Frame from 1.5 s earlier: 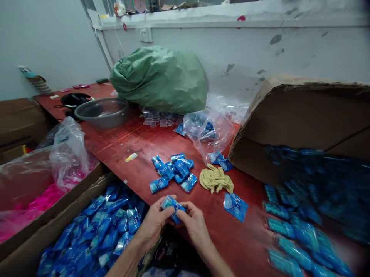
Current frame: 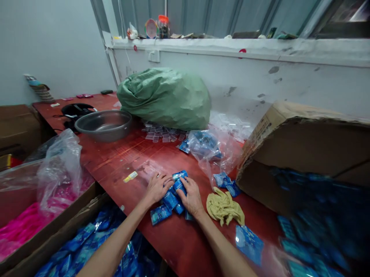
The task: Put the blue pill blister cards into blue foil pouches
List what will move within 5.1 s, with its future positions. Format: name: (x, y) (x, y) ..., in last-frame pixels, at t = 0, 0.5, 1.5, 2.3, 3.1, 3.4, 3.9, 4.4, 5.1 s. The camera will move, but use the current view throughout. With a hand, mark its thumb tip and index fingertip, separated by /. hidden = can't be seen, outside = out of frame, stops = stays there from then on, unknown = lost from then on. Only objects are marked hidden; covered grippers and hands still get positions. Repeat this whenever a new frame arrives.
bunch of filled blue pouches: (172, 198) (99, 243) hidden hidden hidden hidden hidden hidden hidden
blue foil pouch: hidden hidden hidden hidden (250, 236) (254, 252) (251, 260) (257, 262) outside
left hand: (174, 182)/(175, 178) (84, 244)/(87, 235) outside/(145, 271) unknown
right hand: (178, 190)/(181, 178) (114, 237)/(111, 218) (150, 224)/(146, 212) (209, 226)/(212, 208) (255, 249)/(249, 240) (266, 266)/(258, 250) (261, 260)/(260, 267) (268, 262)/(264, 274) outside/(266, 262)

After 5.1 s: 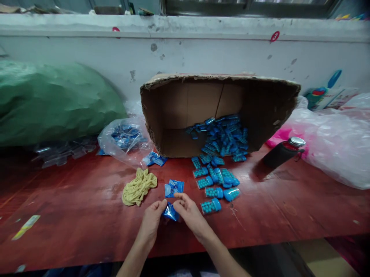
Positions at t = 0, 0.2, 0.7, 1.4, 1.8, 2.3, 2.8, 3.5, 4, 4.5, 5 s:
blue foil pouch: (170, 212) (170, 211) (172, 208) (170, 206) (170, 206) (170, 206) (169, 207) (165, 207) (170, 207) (174, 210) (173, 208)
clear pack of blue pills: (211, 206) (211, 206) (208, 205) (187, 206) (188, 207) (186, 207) (182, 213) (178, 213) (176, 211) (179, 216) (179, 214)
left hand: (168, 199)/(168, 209) (168, 200)/(167, 208) (168, 202)/(168, 207) (165, 201)/(167, 208) (164, 201)/(167, 207) (165, 201)/(167, 207) (163, 202)/(164, 205) (166, 202)/(164, 204) (170, 202)/(170, 201) (174, 205)/(177, 200) (176, 206)/(179, 199)
right hand: (175, 202)/(173, 196) (172, 205)/(173, 196) (199, 206)/(194, 197) (189, 206)/(185, 199) (186, 206)/(182, 199) (185, 208)/(181, 199) (182, 210)/(177, 206) (181, 216)/(180, 203) (178, 215)/(179, 205) (178, 224)/(177, 196) (180, 221)/(177, 197)

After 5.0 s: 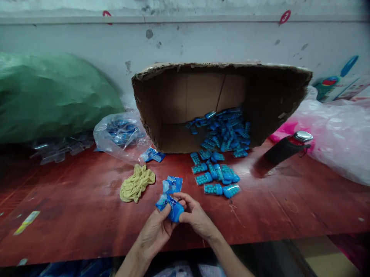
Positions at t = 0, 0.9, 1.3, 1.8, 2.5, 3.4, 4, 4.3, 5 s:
blue foil pouch: (169, 207) (167, 201) (167, 207) (169, 209) (171, 211) (98, 208) stops
bunch of blue pill packs: hidden hidden hidden hidden hidden (221, 144) (227, 138) (229, 138) (221, 158)
left hand: (173, 205)/(176, 198) (169, 200)/(172, 198) (169, 204)/(172, 201) (173, 205)/(176, 204) (175, 212)/(179, 209) (124, 203)/(132, 197) (181, 159)/(177, 151) (197, 151)/(192, 146) (154, 176)/(150, 167)
right hand: (176, 220)/(173, 196) (176, 212)/(174, 208) (174, 221)/(173, 200) (175, 223)/(169, 201) (175, 221)/(173, 201) (175, 195)/(172, 185) (223, 137)/(225, 131) (227, 134)/(229, 131) (177, 164)/(175, 155)

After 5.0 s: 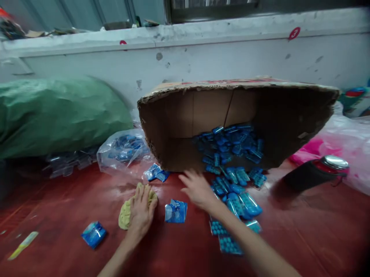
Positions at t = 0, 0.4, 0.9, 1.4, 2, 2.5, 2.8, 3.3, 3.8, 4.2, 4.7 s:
yellow cloth: (136, 208) (132, 213) (141, 220) (135, 223) stops
blue foil pouch: hidden hidden hidden (171, 216) (164, 237) (166, 238) (165, 239) (167, 238) (169, 240) (167, 245) (164, 242)
clear pack of blue pills: (230, 245) (230, 245) (230, 245) (230, 245) (230, 245) (230, 245) (227, 242) (195, 242) (184, 251) (184, 257) (179, 251)
left hand: (157, 199)/(153, 188) (133, 226)/(132, 210) (133, 230)/(138, 221) (169, 237)/(166, 228) (167, 233)/(166, 233) (169, 237)/(168, 237) (165, 236)/(164, 242) (163, 239)/(165, 244) (166, 241)/(168, 248) (166, 241)/(168, 245) (169, 242)/(169, 238)
right hand: (183, 188)/(180, 176) (131, 222)/(133, 211) (154, 223)/(154, 214) (179, 222)/(174, 219) (170, 233)/(173, 241) (180, 231)/(179, 245) (223, 243)/(219, 232) (193, 238)/(193, 234) (181, 243)/(180, 241) (181, 244)/(180, 242) (178, 255)/(174, 241)

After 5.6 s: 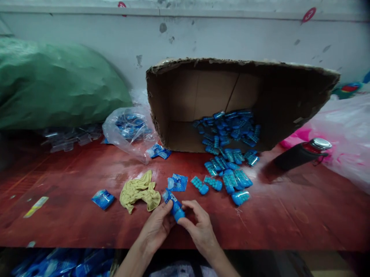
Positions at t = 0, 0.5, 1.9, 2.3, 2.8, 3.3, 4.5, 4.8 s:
yellow cloth: (139, 192) (139, 192) (139, 192) (139, 192) (139, 192) (139, 192) (139, 174) (141, 175)
blue foil pouch: (172, 205) (178, 211) (175, 211) (171, 210) (171, 208) (120, 193) (109, 185) (109, 185)
clear pack of blue pills: (179, 214) (183, 223) hidden hidden hidden hidden hidden hidden
left hand: (173, 202)/(174, 201) (179, 212)/(185, 207) (179, 213)/(184, 209) (176, 212)/(182, 210) (172, 210)/(179, 209) (120, 199)/(132, 192) (154, 173)/(148, 166) (174, 190)/(171, 186)
right hand: (181, 218)/(181, 204) (183, 235)/(181, 197) (183, 221)/(181, 200) (178, 220)/(178, 201) (179, 211)/(176, 203) (180, 196)/(177, 186) (185, 194)/(181, 195) (184, 196)/(180, 196)

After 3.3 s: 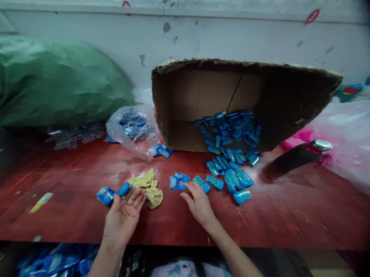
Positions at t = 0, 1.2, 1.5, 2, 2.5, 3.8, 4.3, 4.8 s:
yellow cloth: (146, 187) (142, 172) (144, 172) stops
blue foil pouch: (124, 190) (113, 182) stops
blue foil pouch: hidden (178, 185) (181, 187) (176, 187) (175, 192) (175, 200) stops
left hand: (123, 196)/(135, 189) (157, 171)/(151, 164) (176, 187)/(173, 184) (159, 180)/(152, 170) (170, 190)/(168, 186) (175, 198)/(174, 196) (175, 195)/(176, 199) (175, 196)/(176, 199)
right hand: (182, 194)/(180, 185) (187, 192)/(183, 193) (187, 194)/(182, 194) (180, 192)/(176, 190) (181, 196)/(179, 183) (181, 201)/(179, 192) (180, 196)/(182, 207) (177, 196)/(179, 203)

